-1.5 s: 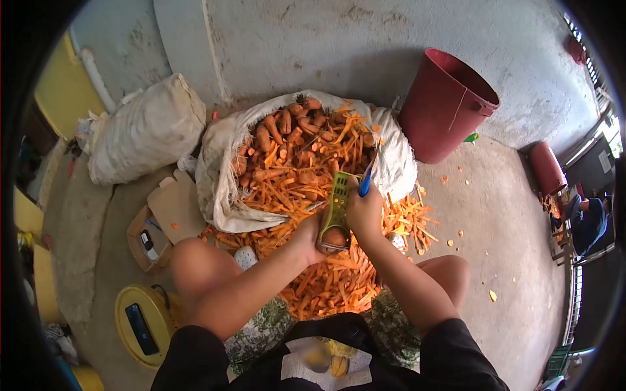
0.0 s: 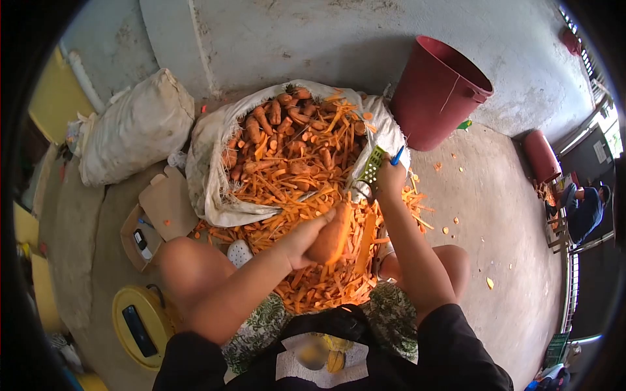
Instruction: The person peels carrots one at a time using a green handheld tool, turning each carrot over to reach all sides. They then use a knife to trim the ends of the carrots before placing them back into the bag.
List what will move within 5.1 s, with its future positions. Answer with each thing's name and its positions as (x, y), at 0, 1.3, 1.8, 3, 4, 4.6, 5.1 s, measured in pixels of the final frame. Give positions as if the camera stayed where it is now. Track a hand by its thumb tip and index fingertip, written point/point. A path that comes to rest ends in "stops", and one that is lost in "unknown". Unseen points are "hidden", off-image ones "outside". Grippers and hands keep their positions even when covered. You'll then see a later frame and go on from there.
green handheld peeler-grater: (370, 170) (375, 171) (373, 168) (326, 195) (382, 166) (337, 193) (336, 196)
blue-handled knife: (400, 152) (404, 153) (415, 152) (355, 166) (411, 150) (367, 168) (372, 168)
thick carrot: (332, 235) (343, 237) (328, 227) (318, 231) (340, 238) (328, 229) (326, 233)
left hand: (330, 211)/(344, 225) (337, 213)/(351, 227) (325, 205)/(340, 214) (315, 206)/(330, 213) (333, 213)/(348, 228) (325, 201)/(341, 209) (324, 202)/(338, 209)
right hand: (387, 155)/(381, 165) (392, 153)/(385, 163) (394, 151)/(388, 163) (340, 169)/(342, 179) (397, 146)/(391, 153) (356, 167)/(352, 177) (354, 168)/(346, 176)

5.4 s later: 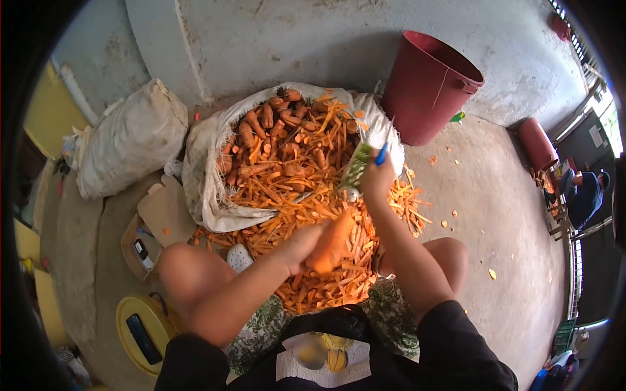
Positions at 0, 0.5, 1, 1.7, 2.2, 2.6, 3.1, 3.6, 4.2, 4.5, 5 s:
green handheld peeler-grater: (355, 170) (318, 201) (329, 190) (317, 205) (367, 166) (340, 230) (350, 224) (323, 237) (327, 230) (334, 231) (343, 222)
blue-handled knife: (384, 148) (343, 170) (365, 164) (349, 175) (397, 148) (321, 191) (337, 189) (326, 180) (313, 196) (316, 195) (344, 180)
thick carrot: (332, 241) (318, 232) (312, 223) (315, 233) (323, 233) (296, 200) (319, 239) (309, 204) (289, 194) (296, 199) (306, 204)
left hand: (330, 216)/(344, 233) (311, 202)/(326, 207) (307, 199)/(324, 206) (305, 202)/(323, 203) (320, 214)/(331, 225) (303, 214)/(292, 196) (326, 242)/(322, 222) (318, 216)/(316, 194) (294, 206)/(285, 185) (299, 208)/(292, 190) (307, 214)/(302, 197)
right hand: (374, 151)/(370, 161) (330, 174)/(332, 184) (345, 164)/(340, 174) (331, 176)/(333, 186) (382, 149)/(376, 158) (328, 203)/(335, 203) (341, 208)/(348, 212) (312, 202)/(305, 197) (319, 208)/(324, 203) (326, 207)/(330, 202) (332, 191)/(336, 201)

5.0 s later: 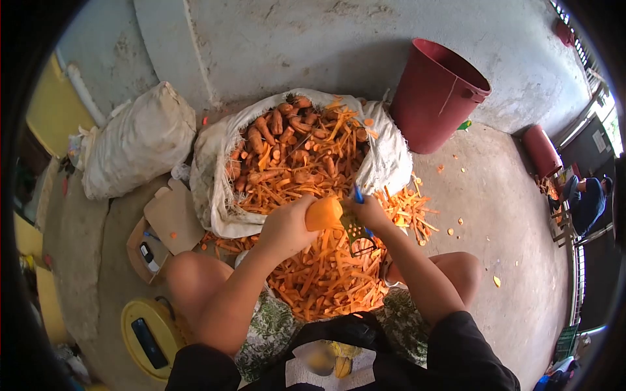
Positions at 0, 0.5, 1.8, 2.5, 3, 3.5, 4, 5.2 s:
green handheld peeler-grater: (355, 231) (338, 254) (429, 176) (451, 168) (448, 169) (450, 174) (434, 173) (341, 202)
blue-handled knife: (357, 190) (339, 209) (460, 150) (479, 155) (475, 159) (473, 164) (455, 151) (372, 169)
thick carrot: (323, 214) (319, 245) hidden hidden hidden hidden hidden hidden
tapered carrot: (330, 166) (330, 166) (330, 166) (337, 159) (342, 154) (343, 167) (352, 166) (339, 240)
left hand: (324, 224)/(319, 207) (319, 259)/(310, 239) (313, 246)/(307, 244) (337, 159)/(334, 160) (343, 166)/(333, 157) (345, 175)/(339, 171) (338, 154)/(348, 165) (332, 212)/(342, 216)
right hand: (345, 200)/(348, 210) (329, 230)/(324, 236) (440, 151)/(432, 155) (462, 152)/(459, 152) (459, 154)/(458, 154) (458, 159)/(457, 161) (442, 152)/(439, 156) (352, 178)/(350, 186)

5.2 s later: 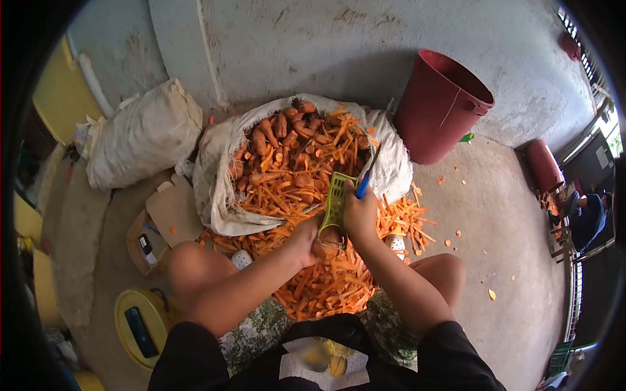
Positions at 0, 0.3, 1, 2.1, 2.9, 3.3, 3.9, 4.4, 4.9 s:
green handheld peeler-grater: (335, 205) (378, 176) (378, 178) (333, 209) (336, 207) (379, 181) (345, 198) (340, 202) (348, 193)
blue-handled knife: (368, 175) (411, 162) (409, 163) (367, 182) (367, 181) (415, 168) (377, 176) stops
tapered carrot: (330, 240) (325, 237) (324, 247) (319, 244) (322, 241) (325, 240) (323, 242) (313, 232) (322, 241)
left hand: (327, 215)/(336, 219) (332, 216)/(345, 225) (329, 223)/(341, 242) (324, 214)/(337, 222) (326, 214)/(339, 221) (331, 221)/(344, 235) (329, 224)/(340, 235) (320, 207)/(334, 216) (325, 221)/(338, 231)
right hand: (348, 183)/(345, 190) (394, 160)/(389, 165) (396, 160)/(391, 170) (346, 185)/(345, 192) (350, 185)/(348, 191) (399, 165)/(392, 171) (363, 175)/(362, 186) (353, 177)/(349, 185) (365, 171)/(361, 178)

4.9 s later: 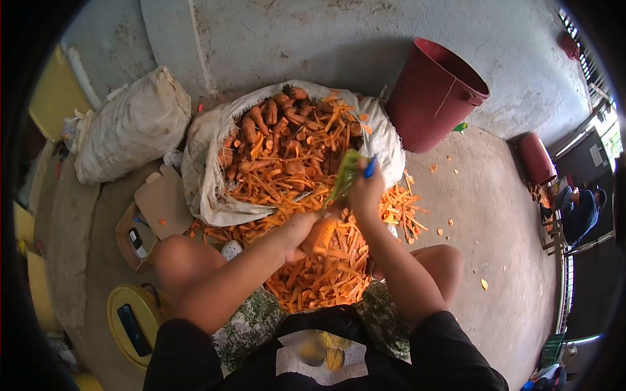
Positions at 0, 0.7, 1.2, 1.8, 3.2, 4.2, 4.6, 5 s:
green handheld peeler-grater: (343, 180) (324, 196) (362, 170) (325, 200) (350, 218) (337, 228) (343, 226) (338, 232)
blue-handled knife: (373, 161) (362, 170) (393, 154) (356, 173) (340, 176) (343, 175) (348, 177) (328, 196)
tapered carrot: (322, 233) (315, 231) (327, 234) (320, 236) (307, 191) (319, 204) (312, 207) (306, 186)
left hand: (319, 210)/(333, 220) (314, 203)/(328, 209) (327, 214)/(338, 229) (317, 206)/(331, 215) (311, 207)/(295, 199) (315, 214)/(315, 193) (311, 229)/(314, 210) (304, 199)/(298, 178)
right hand: (361, 158)/(357, 165) (338, 170)/(337, 178) (381, 151)/(378, 162) (340, 171)/(339, 180) (342, 193)/(345, 192) (327, 193)/(320, 193) (334, 192)/(340, 198) (334, 211)/(339, 206)

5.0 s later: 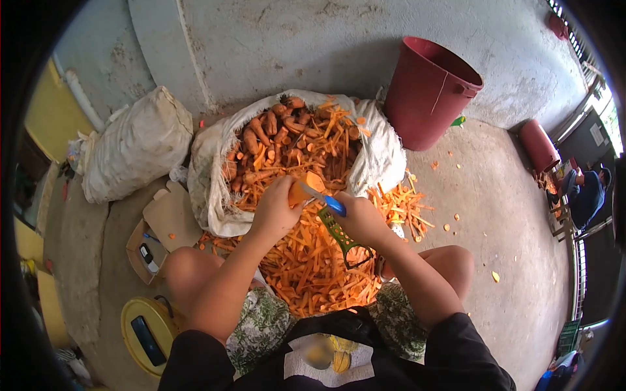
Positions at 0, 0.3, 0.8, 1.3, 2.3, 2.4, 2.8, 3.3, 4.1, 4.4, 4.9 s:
green handheld peeler-grater: (338, 233) (337, 233) (336, 233) (338, 233) (328, 241) (331, 245) (469, 83) (405, 182) (429, 201) (430, 195) (429, 195)
blue-handled knife: (326, 198) (322, 201) (322, 198) (326, 200) (325, 199) (322, 204) (474, 53) (406, 157) (419, 181) stops
tapered carrot: (304, 191) (308, 192) (308, 193) (309, 196) (308, 230) (303, 232) (450, 60) hidden hidden hidden hidden
left hand: (304, 203)/(296, 184) (308, 207)/(300, 191) (306, 206)/(296, 186) (305, 207)/(299, 190) (306, 246)/(301, 226) (301, 244)/(292, 227) (294, 231)/(284, 219) (303, 237)/(295, 227) (340, 167)/(338, 165) (357, 152)/(355, 146) (357, 158)/(358, 146)
right hand: (333, 212)/(338, 207) (335, 214)/(336, 209) (332, 210)/(337, 207) (332, 212)/(335, 210) (312, 223)/(311, 227) (315, 226)/(311, 227) (467, 59)/(465, 60) (407, 164)/(408, 162) (427, 186)/(429, 188) stops

